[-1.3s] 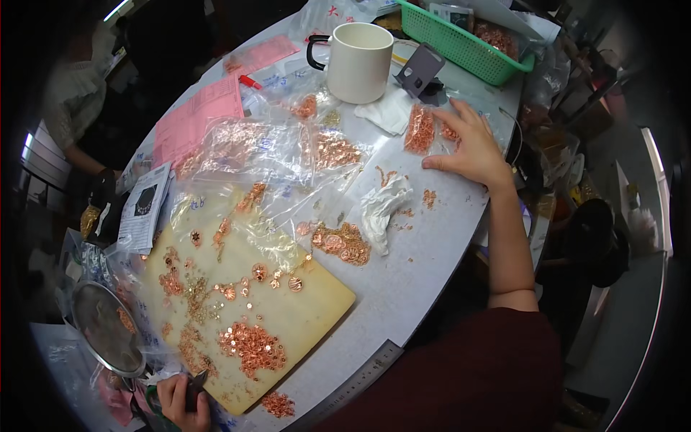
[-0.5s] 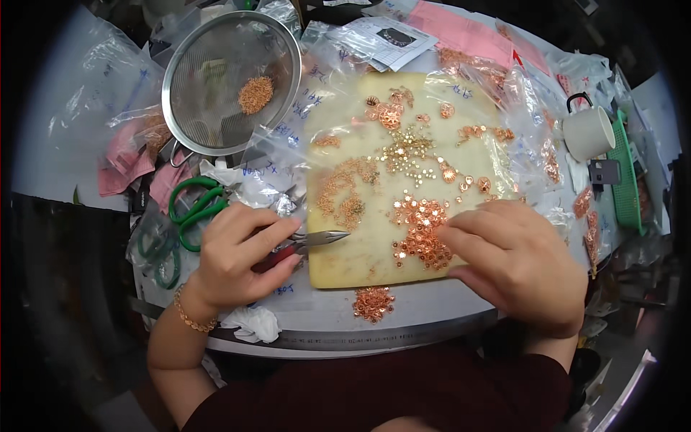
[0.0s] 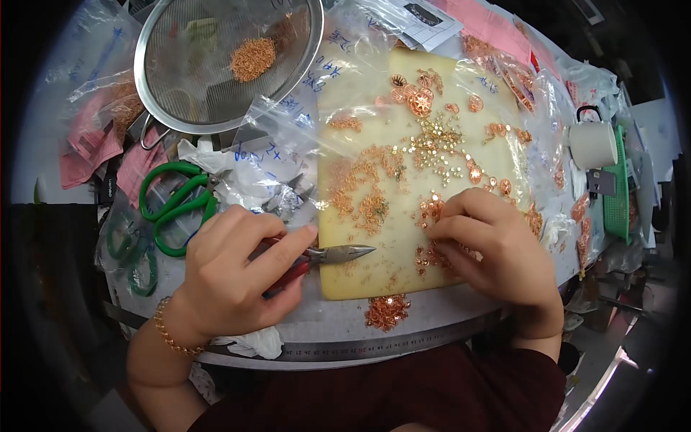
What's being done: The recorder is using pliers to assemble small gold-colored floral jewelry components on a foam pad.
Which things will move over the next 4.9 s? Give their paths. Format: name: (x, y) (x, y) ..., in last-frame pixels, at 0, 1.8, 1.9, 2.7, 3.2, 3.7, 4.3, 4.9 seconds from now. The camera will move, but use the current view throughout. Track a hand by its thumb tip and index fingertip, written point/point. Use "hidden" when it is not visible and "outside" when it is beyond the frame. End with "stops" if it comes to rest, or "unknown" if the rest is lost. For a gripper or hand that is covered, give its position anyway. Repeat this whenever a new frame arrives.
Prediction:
red-handled needle-nose pliers: (313, 257) (326, 276) (325, 277) (326, 280) (329, 301) (336, 303) (310, 250) (317, 252)
left hand: (287, 269)/(310, 231) (308, 288)/(330, 245) (308, 290)/(332, 248) (304, 287)/(334, 250) (301, 304)/(334, 276) (306, 304)/(341, 278) (283, 260)/(309, 224) (288, 266)/(310, 224)
right hand: (442, 250)/(435, 237) (412, 269)/(403, 264) (413, 271)/(403, 268) (404, 279)/(392, 275) (441, 233)/(436, 221) (432, 218)/(425, 210) (410, 254)/(399, 248) (399, 266)/(401, 259)

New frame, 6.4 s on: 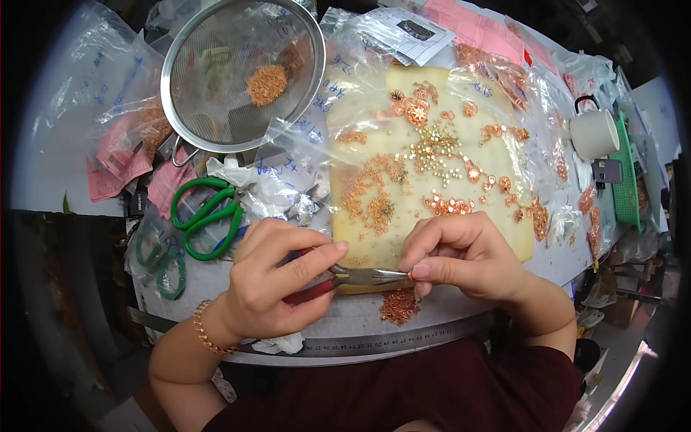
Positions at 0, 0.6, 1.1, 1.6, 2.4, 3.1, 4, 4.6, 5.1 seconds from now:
red-handled needle-nose pliers: (339, 275) (339, 279) (338, 286) (337, 280) (338, 278) (349, 299) (333, 253) (337, 258) (342, 265)
left hand: (320, 284)/(343, 245) (322, 284)/(344, 248) (319, 290)/(347, 260) (317, 283)/(344, 249) (318, 285)/(345, 249) (325, 303)/(355, 274) (309, 267)/(327, 226) (312, 272)/(332, 234) (318, 277)/(339, 240)
right hand: (414, 275)/(404, 269) (411, 275)/(402, 270) (400, 280)/(389, 277) unknown

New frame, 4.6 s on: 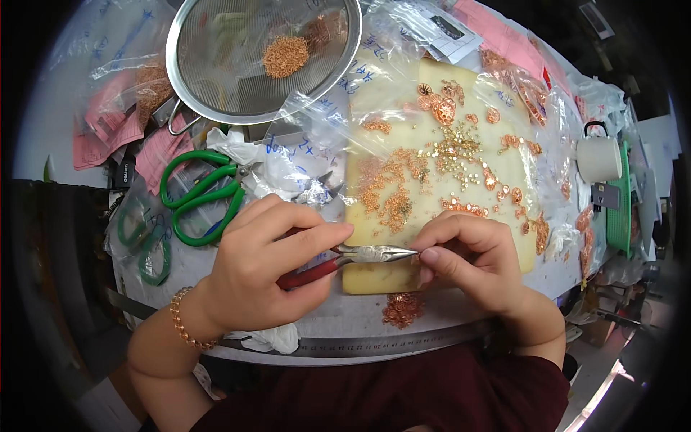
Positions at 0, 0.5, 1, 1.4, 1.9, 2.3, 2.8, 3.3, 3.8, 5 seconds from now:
red-handled needle-nose pliers: (345, 255) (350, 262) (349, 268) (346, 249) (347, 240) (347, 239) (344, 249) (347, 257) (345, 261) (345, 272)
small rose-gold flower component: (418, 254) (422, 261) (425, 267) hidden hidden hidden (420, 247) (423, 258) (421, 260) hidden
left hand: (315, 267)/(345, 229) (321, 273)/(352, 236) (328, 283)/(356, 243) (318, 266)/(343, 226) (313, 254)/(341, 213) (320, 255)/(341, 215) (317, 261)/(343, 222) (325, 271)/(352, 231) (321, 273)/(350, 236) (316, 280)/(351, 248)
right hand: (422, 260)/(410, 252) (427, 260)/(415, 255) (432, 264)/(419, 260) (427, 258)/(423, 245) (415, 259)/(413, 255) (411, 252)/(408, 251) (423, 248)/(415, 246) (428, 256)/(414, 246) (427, 258)/(414, 251) (449, 255)/(448, 249)

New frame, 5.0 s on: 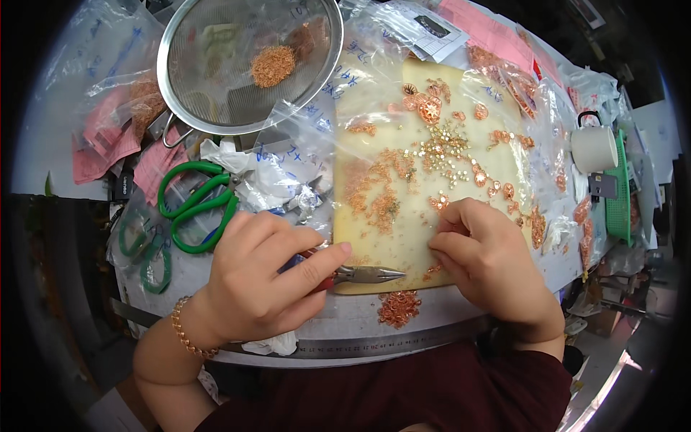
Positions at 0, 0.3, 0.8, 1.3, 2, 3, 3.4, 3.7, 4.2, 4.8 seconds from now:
red-handled needle-nose pliers: (339, 274) (330, 249) (330, 240) (330, 240) (333, 242) (328, 235) (335, 263) (336, 267) (337, 273) (345, 284)
small rose-gold flower component: hidden hidden hidden hidden hidden (390, 256) (412, 263) (410, 268) (405, 273) hidden
left hand: (311, 283)/(344, 250) (300, 259)/(327, 221) (300, 253)/(324, 214) (301, 252)/(325, 215) (300, 257)/(326, 216) (294, 247)/(321, 209) (308, 271)/(337, 232) (309, 275)/(339, 234) (311, 282)/(341, 247) (316, 287)/(352, 258)
right hand: (444, 254)/(441, 247) (437, 257)/(438, 254) (408, 268)/(395, 263) (426, 276)/(394, 256) (407, 263)/(404, 255) (398, 258)/(390, 250) (414, 264)/(404, 258) (413, 267)/(405, 260) (415, 268)/(409, 266) (434, 278)/(429, 270)

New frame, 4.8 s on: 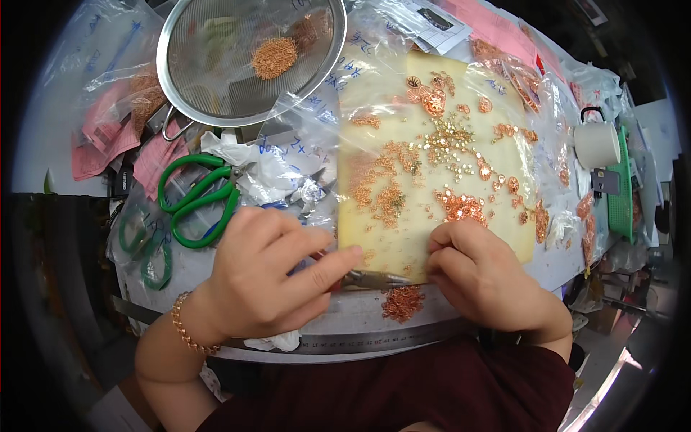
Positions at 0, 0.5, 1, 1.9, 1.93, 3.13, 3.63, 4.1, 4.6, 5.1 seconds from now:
red-handled needle-nose pliers: (348, 279) (335, 235) (335, 233) (339, 260) (338, 260) (363, 306) (333, 246) (334, 235) (338, 235) (340, 244)
left hand: (318, 282)/(354, 251) (299, 247)/(327, 204) (300, 246)/(326, 204) (312, 268)/(342, 230) (311, 268)/(341, 230) (326, 305)/(358, 279) (304, 258)/(333, 219) (300, 249)/(326, 205) (294, 248)/(323, 208) unknown
right hand: (437, 272)/(432, 264) (410, 275)/(407, 265) (405, 268)/(410, 259) (420, 262)/(412, 257) (419, 261)/(411, 256) (447, 264)/(445, 259) (435, 261)/(424, 251) (414, 277)/(394, 268) (405, 276)/(399, 270) (403, 268)/(393, 265)

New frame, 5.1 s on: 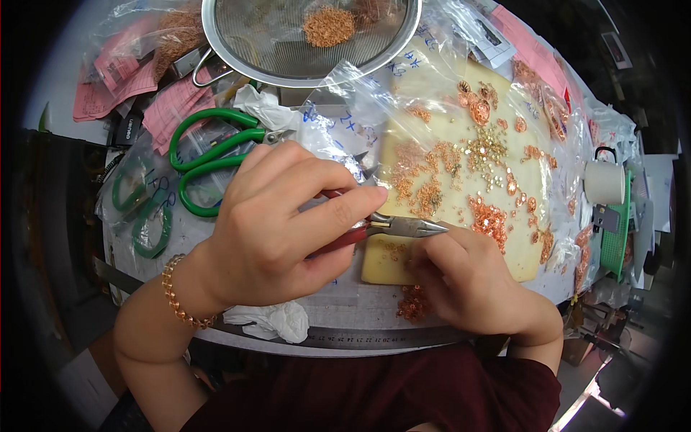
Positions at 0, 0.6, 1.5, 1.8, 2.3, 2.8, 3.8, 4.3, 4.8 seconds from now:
red-handled needle-nose pliers: (374, 235) (373, 247) (365, 253) (364, 252) (379, 301) (364, 221) (373, 242) (367, 221) (386, 223)
right hand: (423, 269)/(418, 264) (452, 257)/(441, 252) (446, 256)/(428, 249) (444, 252)/(433, 249) (471, 280)/(465, 274) (419, 258)/(419, 246) (448, 257)/(438, 247) (412, 256)/(416, 243) (416, 250)/(416, 244)

